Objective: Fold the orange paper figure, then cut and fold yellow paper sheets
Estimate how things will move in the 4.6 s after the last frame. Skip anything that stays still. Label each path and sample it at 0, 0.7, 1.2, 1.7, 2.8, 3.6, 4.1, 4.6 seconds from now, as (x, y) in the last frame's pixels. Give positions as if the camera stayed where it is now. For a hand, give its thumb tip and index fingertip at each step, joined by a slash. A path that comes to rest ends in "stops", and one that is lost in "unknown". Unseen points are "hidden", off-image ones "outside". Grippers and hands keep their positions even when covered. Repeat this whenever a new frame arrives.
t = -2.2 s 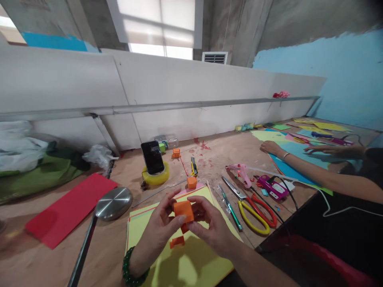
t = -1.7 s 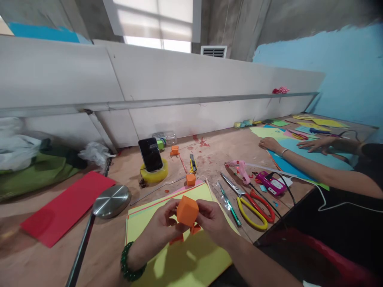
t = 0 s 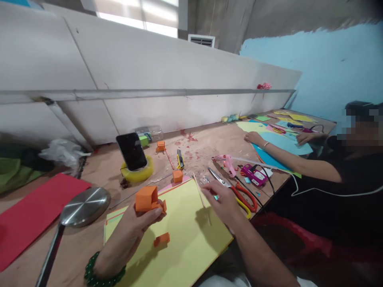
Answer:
large orange paper figure: (147, 199) (142, 197) (141, 196) (143, 200) (141, 201) (149, 205) (102, 194) (105, 192)
pink hot glue gun: (227, 164) (225, 162) (242, 159) (201, 218) (201, 214) (239, 168) (222, 157) (222, 163)
left hand: (166, 208)/(160, 203) (160, 205)/(156, 195) (156, 202)/(151, 194) (161, 208)/(154, 195) (160, 212)/(157, 198) (167, 215)/(163, 206) (130, 201)/(123, 188) (132, 199)/(126, 186)
right hand: (204, 189)/(201, 194) (220, 166)/(222, 168) (234, 165)/(235, 166) (193, 223)/(204, 223) (191, 220)/(202, 222) (223, 174)/(223, 171) (220, 155)/(223, 161) unknown

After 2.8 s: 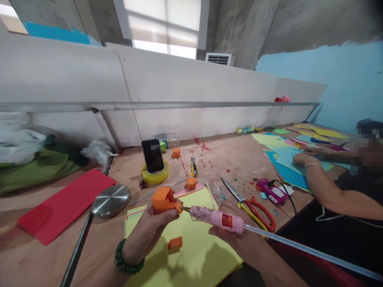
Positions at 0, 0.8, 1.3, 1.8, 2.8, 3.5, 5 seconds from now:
large orange paper figure: (163, 199) (169, 204) (136, 188) (138, 187) (182, 267) (184, 266) (177, 224)
pink hot glue gun: (219, 218) (257, 179) (237, 167) (237, 174) stops
left hand: (179, 211)/(175, 199) (185, 216)/(181, 207) (157, 197)/(150, 185) (159, 195)/(152, 183) (183, 237)/(191, 242) (180, 231)/(194, 235) (184, 230)/(187, 209)
right hand: (208, 224)/(217, 229) (240, 183)/(239, 181) (236, 165)/(238, 172) unknown

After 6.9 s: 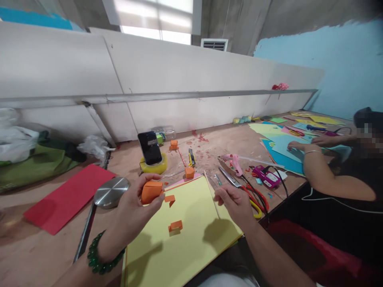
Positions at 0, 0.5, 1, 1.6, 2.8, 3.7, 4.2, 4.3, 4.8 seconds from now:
large orange paper figure: (152, 191) (155, 192) (169, 197) (176, 210) (151, 185) (176, 199) (178, 201) stops
small orange paper box: (189, 173) (189, 173) (189, 173) (189, 173) hidden (188, 207) stops
left hand: (163, 191)/(159, 180) (165, 192)/(161, 180) (178, 201)/(175, 183) (178, 221)/(189, 198) (161, 189)/(155, 173) (180, 204)/(180, 198) (183, 204)/(182, 198) stops
right hand: (217, 188)/(217, 200) (212, 191)/(209, 188) (182, 205)/(179, 187) (190, 217)/(177, 201) (184, 172)/(191, 166) (195, 217)/(187, 193) (233, 188)/(225, 186) (231, 192)/(220, 191) (216, 202)/(213, 206)

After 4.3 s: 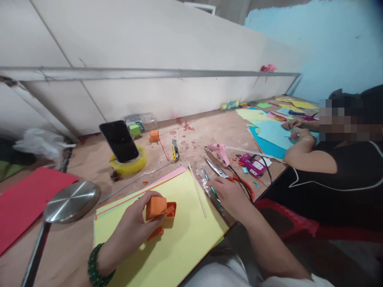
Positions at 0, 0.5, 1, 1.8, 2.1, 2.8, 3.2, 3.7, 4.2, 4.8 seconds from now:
large orange paper figure: (156, 207) (157, 208) (159, 209) (160, 211) (160, 210) (158, 210) (146, 199) (146, 205) (148, 207) (148, 208)
small orange paper box: (171, 211) (170, 211) (170, 211) (171, 210) (171, 211) (170, 208) (160, 203) (158, 209) (157, 211) (158, 213)
wooden skewer: (197, 191) (197, 189) (224, 195) (189, 198) (189, 201) (210, 188) (161, 186) stops
left hand: (162, 212)/(161, 203) (163, 213)/(163, 204) (162, 215)/(164, 208) (158, 220)/(167, 204) (159, 220)/(167, 204) (158, 220)/(165, 204) (157, 207)/(156, 193) (155, 207)/(157, 184) (143, 200)/(156, 190) (145, 202)/(155, 189)
right hand: (217, 187)/(206, 186) (201, 199)/(198, 203) (224, 198)/(222, 198) (187, 202)/(180, 204) (186, 205)/(180, 207) (212, 189)/(209, 191) (202, 193)/(187, 188) (170, 210)/(165, 198) (168, 212)/(163, 201) (168, 214)/(162, 204)

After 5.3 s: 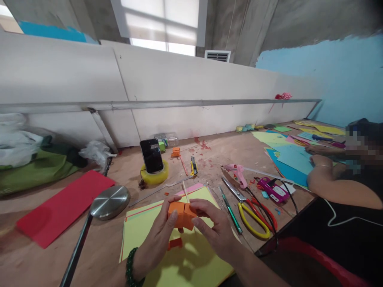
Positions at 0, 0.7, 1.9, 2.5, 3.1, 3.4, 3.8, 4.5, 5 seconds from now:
right hand: (194, 219)/(189, 209) (193, 219)/(189, 208) (190, 225)/(186, 217) (192, 225)/(184, 218) (192, 225)/(184, 218) (190, 227)/(184, 215) (188, 231)/(182, 221) (188, 227)/(189, 204) (189, 223)/(187, 205)

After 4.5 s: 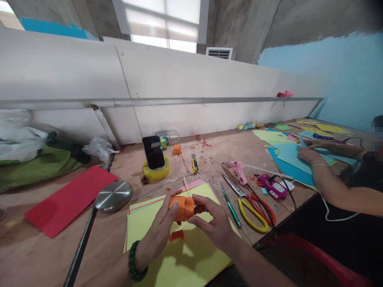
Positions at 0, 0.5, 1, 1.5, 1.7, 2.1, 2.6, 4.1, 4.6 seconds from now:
large orange paper figure: (181, 208) (179, 209) (182, 215) (182, 216) (183, 215) (182, 215) (181, 214) (181, 219) (181, 220)
small orange paper box: (190, 207) (187, 208) (191, 217) (190, 220) (190, 219) (190, 218) (189, 215) stops
left hand: (176, 199)/(182, 192) (175, 196)/(182, 193) (190, 211)/(190, 198) (195, 230)/(193, 202) (196, 230)/(192, 200) (196, 227)/(191, 199) (195, 218)/(190, 200) (184, 198)/(181, 218) (186, 199)/(185, 214)
right hand: (190, 219)/(190, 198) (190, 215)/(189, 198) (191, 219)/(188, 210) (194, 218)/(190, 212) (195, 218)/(191, 212) (194, 217)/(191, 214) (194, 216)/(190, 214) (191, 224)/(190, 201) (187, 220)/(187, 215)

